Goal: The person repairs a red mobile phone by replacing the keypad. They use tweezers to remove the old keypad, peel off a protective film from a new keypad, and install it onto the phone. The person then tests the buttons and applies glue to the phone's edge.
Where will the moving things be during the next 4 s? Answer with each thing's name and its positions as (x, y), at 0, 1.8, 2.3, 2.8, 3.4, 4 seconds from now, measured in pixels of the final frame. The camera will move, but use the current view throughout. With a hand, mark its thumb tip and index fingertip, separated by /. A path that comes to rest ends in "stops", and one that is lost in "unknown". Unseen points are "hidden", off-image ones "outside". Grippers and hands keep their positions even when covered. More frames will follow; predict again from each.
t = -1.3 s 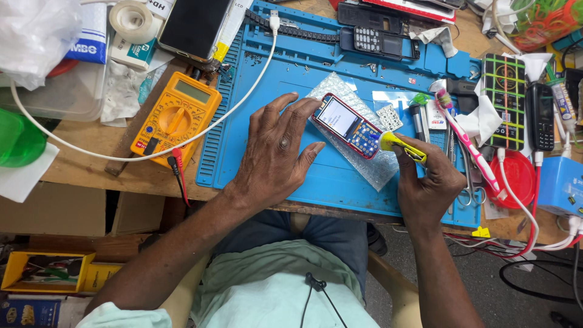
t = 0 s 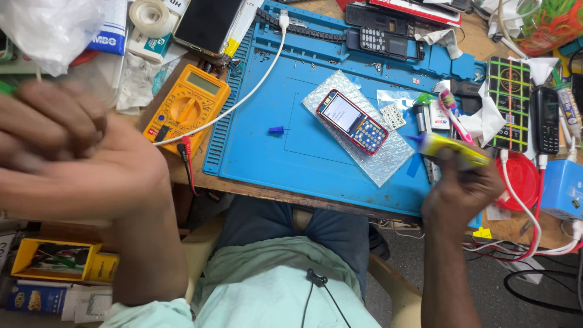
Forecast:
yellow glue tube with blue nozzle: (450, 150) (443, 137) (387, 144) (394, 144) (483, 146) (406, 160)
left hand: (50, 133)/(107, 142) (55, 2)/(92, 47) (198, 150)/(212, 168) (225, 138)/(248, 152) (315, 139)/(328, 155) (262, 146)/(252, 113)
right hand: (446, 147)/(449, 148) (434, 135)/(440, 132) (383, 144)/(388, 133) (388, 144)/(394, 134) (479, 149)/(484, 148) (400, 158)/(408, 150)

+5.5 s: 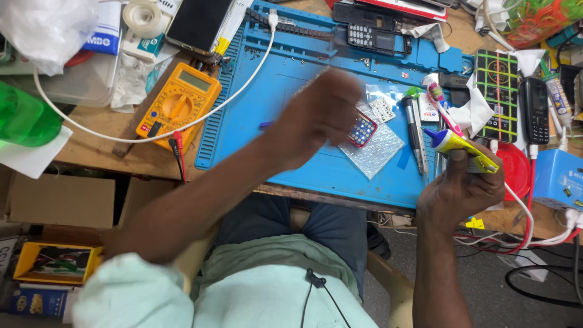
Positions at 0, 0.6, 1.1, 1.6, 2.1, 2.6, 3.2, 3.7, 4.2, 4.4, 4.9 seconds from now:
yellow glue tube with blue nozzle: (465, 149) (403, 145) (401, 144) (430, 144) (411, 136) (405, 135) (425, 135) (476, 148) (392, 156) (390, 157) (404, 156)
left hand: (316, 70)/(333, 92) (194, 151)/(203, 172) (204, 149)/(213, 175) (395, 103)/(410, 86) (160, 91)/(181, 134) (220, 129)/(218, 160) (247, 126)/(267, 132) (278, 62)/(286, 98) (198, 144)/(207, 167) (204, 142)/(211, 168) (211, 137)/(221, 160)
right hand: (457, 148)/(465, 145) (399, 145)/(407, 134) (395, 145)/(402, 134) (423, 143)/(429, 139) (406, 138)/(414, 128) (398, 135)/(407, 125) (418, 136)/(426, 130) (470, 148)/(478, 146) (387, 155)/(393, 146) (386, 155)/(391, 146) (397, 154)/(403, 149)

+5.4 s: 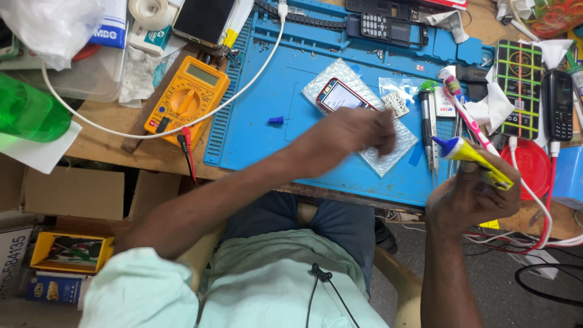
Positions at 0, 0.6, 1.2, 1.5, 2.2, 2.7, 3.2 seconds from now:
yellow glue tube with blue nozzle: (476, 159) (392, 140) (413, 141) (399, 194) (430, 145) (419, 146) (443, 146)
left hand: (372, 106)/(382, 126) (208, 126)/(218, 154) (224, 119)/(244, 140) (320, 149)/(346, 155) (256, 126)/(250, 109) (256, 125)/(251, 107) (316, 125)/(325, 101)
right hand: (466, 156)/(477, 152) (388, 141)/(394, 130) (403, 141)/(412, 133) (398, 187)/(411, 179) (422, 145)/(432, 135) (415, 146)/(422, 135) (435, 145)/(444, 141)

